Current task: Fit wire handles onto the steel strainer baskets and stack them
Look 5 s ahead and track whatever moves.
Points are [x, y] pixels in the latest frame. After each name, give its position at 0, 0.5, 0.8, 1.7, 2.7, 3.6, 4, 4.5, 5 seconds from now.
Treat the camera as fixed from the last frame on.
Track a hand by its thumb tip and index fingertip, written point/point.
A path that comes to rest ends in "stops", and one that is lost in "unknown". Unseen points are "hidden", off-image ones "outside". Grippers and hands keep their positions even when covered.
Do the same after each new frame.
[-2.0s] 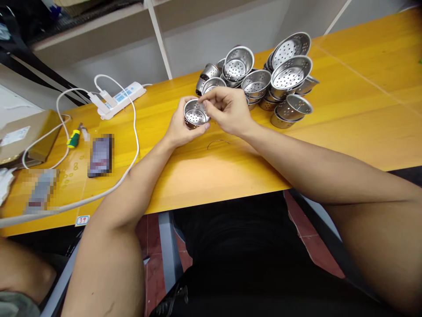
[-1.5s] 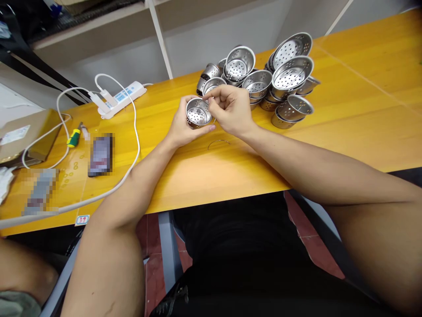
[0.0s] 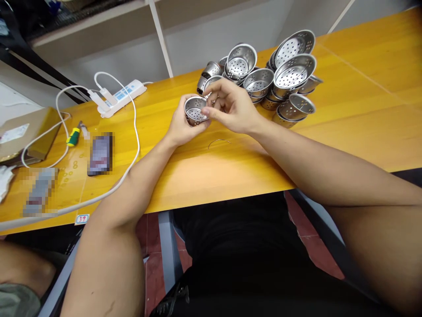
perforated steel strainer basket: [196, 110] [194, 108] [195, 108] [243, 49] [232, 90] [232, 98] [238, 93] stops
perforated steel strainer basket: hidden hidden hidden [190, 124] [190, 124] [189, 122] [193, 118] [190, 113] [188, 109]
thin curved wire handle: [218, 139] [218, 139] [218, 139] [218, 139] [218, 139] [218, 139] [215, 142] [218, 147] [209, 141]
left hand: [209, 123]/[199, 98] [204, 123]/[194, 95] [204, 125]/[195, 95] [189, 111]/[182, 93] [193, 114]/[187, 100] [197, 130]/[184, 106] [198, 132]/[191, 108] [197, 127]/[186, 100] [198, 122]/[185, 99]
right hand: [198, 117]/[203, 103] [202, 123]/[197, 115] [203, 126]/[196, 117] [235, 71]/[234, 70] [243, 81]/[246, 83] [236, 90]/[250, 88] [220, 144]/[218, 144] [230, 146]/[231, 148] [219, 143]/[220, 143]

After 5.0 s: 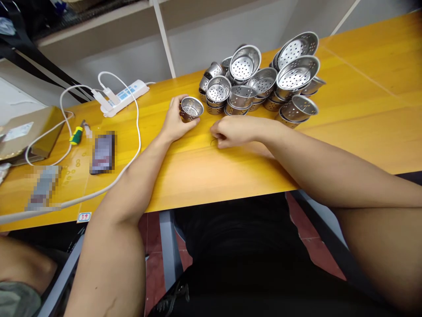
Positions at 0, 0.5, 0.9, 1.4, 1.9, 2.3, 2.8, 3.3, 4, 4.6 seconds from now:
perforated steel strainer basket: [191, 109] [190, 106] [189, 109] [193, 105] [203, 110] [203, 113] [202, 114] [201, 112] [201, 110] [256, 33]
thin curved wire handle: [212, 141] [203, 119] [207, 108] [218, 107] [214, 103] [209, 107] [208, 112] [207, 110] hidden hidden
left hand: [201, 122]/[189, 99] [201, 119]/[189, 96] [204, 122]/[190, 98] [201, 122]/[192, 95] [209, 128]/[201, 97] [212, 133]/[203, 100] [209, 133]/[205, 105] [209, 128]/[204, 103] [205, 131]/[201, 100] [200, 123]/[195, 97]
right hand: [222, 143]/[223, 142] [202, 126]/[208, 123] [202, 113]/[206, 111] [206, 105]/[211, 101] [201, 105]/[208, 102] [199, 105]/[206, 105] [206, 123]/[212, 110] [204, 118]/[209, 110] [203, 128]/[200, 120] [246, 65]/[240, 59]

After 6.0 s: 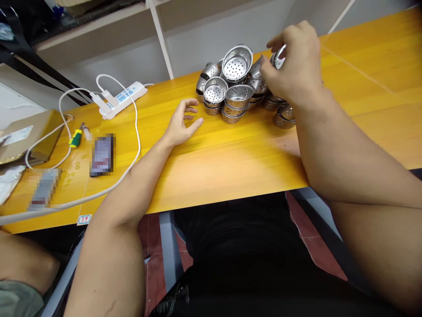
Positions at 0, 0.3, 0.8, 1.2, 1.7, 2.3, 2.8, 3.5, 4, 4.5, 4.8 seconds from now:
perforated steel strainer basket: [237, 64] [237, 64] [238, 47] [198, 106] [202, 116] [195, 112] [189, 113] [150, 108] [146, 112] stops
perforated steel strainer basket: [215, 91] [215, 91] [215, 91] [215, 91] [215, 91] [215, 91] [215, 91] [215, 91] [214, 88] [201, 100] [194, 105]
thin curved wire handle: hidden hidden hidden hidden hidden [204, 115] [201, 116] [214, 143] [218, 144] stops
left hand: [200, 123]/[197, 104] [201, 123]/[197, 104] [200, 120]/[194, 97] [208, 124]/[197, 93] [210, 137]/[203, 107] [196, 114]/[200, 113] [191, 115]/[198, 113] [158, 115]/[142, 102] [177, 113]/[165, 90] [200, 122]/[189, 94] [210, 121]/[199, 96]
right hand: [263, 62]/[263, 49] [248, 76]/[240, 55] [243, 71]/[235, 66] [204, 122]/[198, 118] [202, 122]/[194, 110] [199, 126]/[202, 120] [200, 137]/[195, 118] [212, 153]/[214, 150] [207, 118]/[202, 97] [203, 107]/[196, 106] [196, 126]/[188, 121]

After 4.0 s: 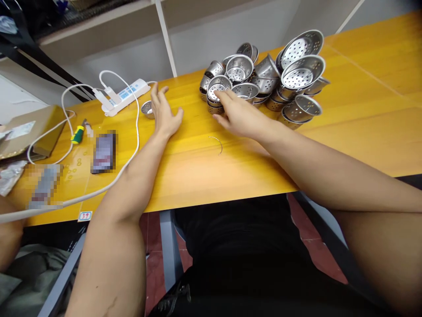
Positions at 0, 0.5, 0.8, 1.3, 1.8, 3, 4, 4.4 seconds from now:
perforated steel strainer basket: [220, 88] [207, 100] [199, 105] [205, 113] [198, 111] [148, 102] stops
perforated steel strainer basket: [215, 103] [215, 103] [215, 103] [215, 103] [215, 103] [215, 103] [199, 108] [200, 105]
perforated steel strainer basket: [214, 110] hidden hidden hidden hidden hidden hidden [204, 121]
thin curved wire handle: hidden hidden hidden hidden [204, 116] [214, 135] [217, 141] [217, 141]
left hand: [180, 112]/[169, 89] [203, 121]/[193, 93] [213, 121]/[203, 95] [213, 133]/[211, 103] [210, 129]/[207, 99] [159, 103]/[139, 92] [203, 126]/[202, 96] [203, 125]/[200, 93]
right hand: [211, 118]/[206, 96] [206, 106]/[199, 105] [199, 125]/[192, 120] [205, 128]/[204, 122] [200, 123]/[202, 116] [209, 134]/[205, 124] [201, 123]/[198, 124] [201, 118]/[199, 111]

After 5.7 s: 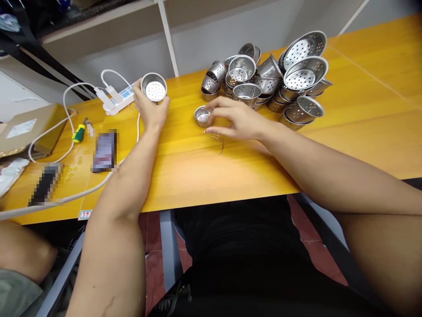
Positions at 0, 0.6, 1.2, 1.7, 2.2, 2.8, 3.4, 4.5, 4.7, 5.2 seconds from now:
perforated steel strainer basket: [247, 94] [247, 94] [247, 94] [247, 94] [247, 94] [247, 94] [247, 94] [243, 93] [241, 94] [211, 97]
perforated steel strainer basket: [154, 88] [147, 96] stops
perforated steel strainer basket: [204, 115] [204, 115] [204, 115] [202, 112] [200, 113] [200, 113] [141, 85] [143, 89] stops
thin curved wire handle: [208, 129] [210, 135] [213, 141] [217, 140] stops
thin curved wire handle: hidden hidden hidden hidden [206, 116] [207, 115] [211, 134] [211, 138] stops
left hand: [169, 90]/[152, 78] [156, 101]/[141, 93] [157, 96]/[138, 91] [209, 136]/[203, 99] [206, 128]/[203, 102] [206, 129]/[204, 102] [156, 87]/[161, 94] [192, 113]/[186, 89] [191, 112]/[185, 94] [209, 129]/[201, 86]
right hand: [204, 132]/[204, 126] [207, 143]/[209, 139] [210, 144]/[212, 139] [204, 123]/[198, 123] [200, 127]/[198, 120] [198, 126]/[202, 120] [206, 141]/[208, 138] [226, 96]/[232, 91] [232, 105]/[239, 104] [209, 113]/[204, 109]

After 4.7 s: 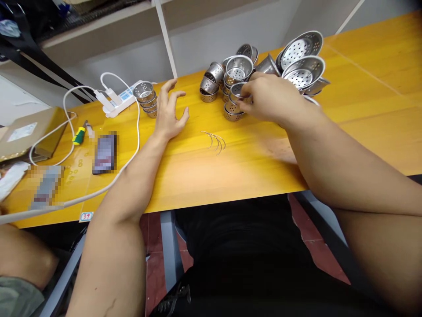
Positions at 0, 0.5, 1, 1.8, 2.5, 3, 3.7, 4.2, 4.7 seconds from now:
perforated steel strainer basket: [240, 93] [210, 97] [204, 109] [186, 106] [172, 101] [169, 104] stops
perforated steel strainer basket: [234, 108] [234, 108] [234, 108] [234, 108] [234, 108] [234, 108] [208, 103] [204, 110] [205, 111]
thin curved wire handle: hidden hidden [210, 110] [209, 116] hidden hidden [208, 145] stops
left hand: [191, 113]/[185, 95] [209, 129]/[200, 87] [206, 127]/[205, 97] [194, 118]/[182, 96] [192, 117]/[187, 103] [183, 120]/[179, 109] [211, 129]/[206, 92] [213, 128]/[209, 98] [211, 123]/[209, 98]
right hand: [232, 105]/[238, 104] [209, 113]/[203, 109] [201, 122]/[207, 115] [204, 128]/[210, 119] [204, 146]/[208, 139] [210, 154]/[212, 142] [205, 121]/[206, 118] [198, 128]/[202, 124] [197, 119]/[216, 121]

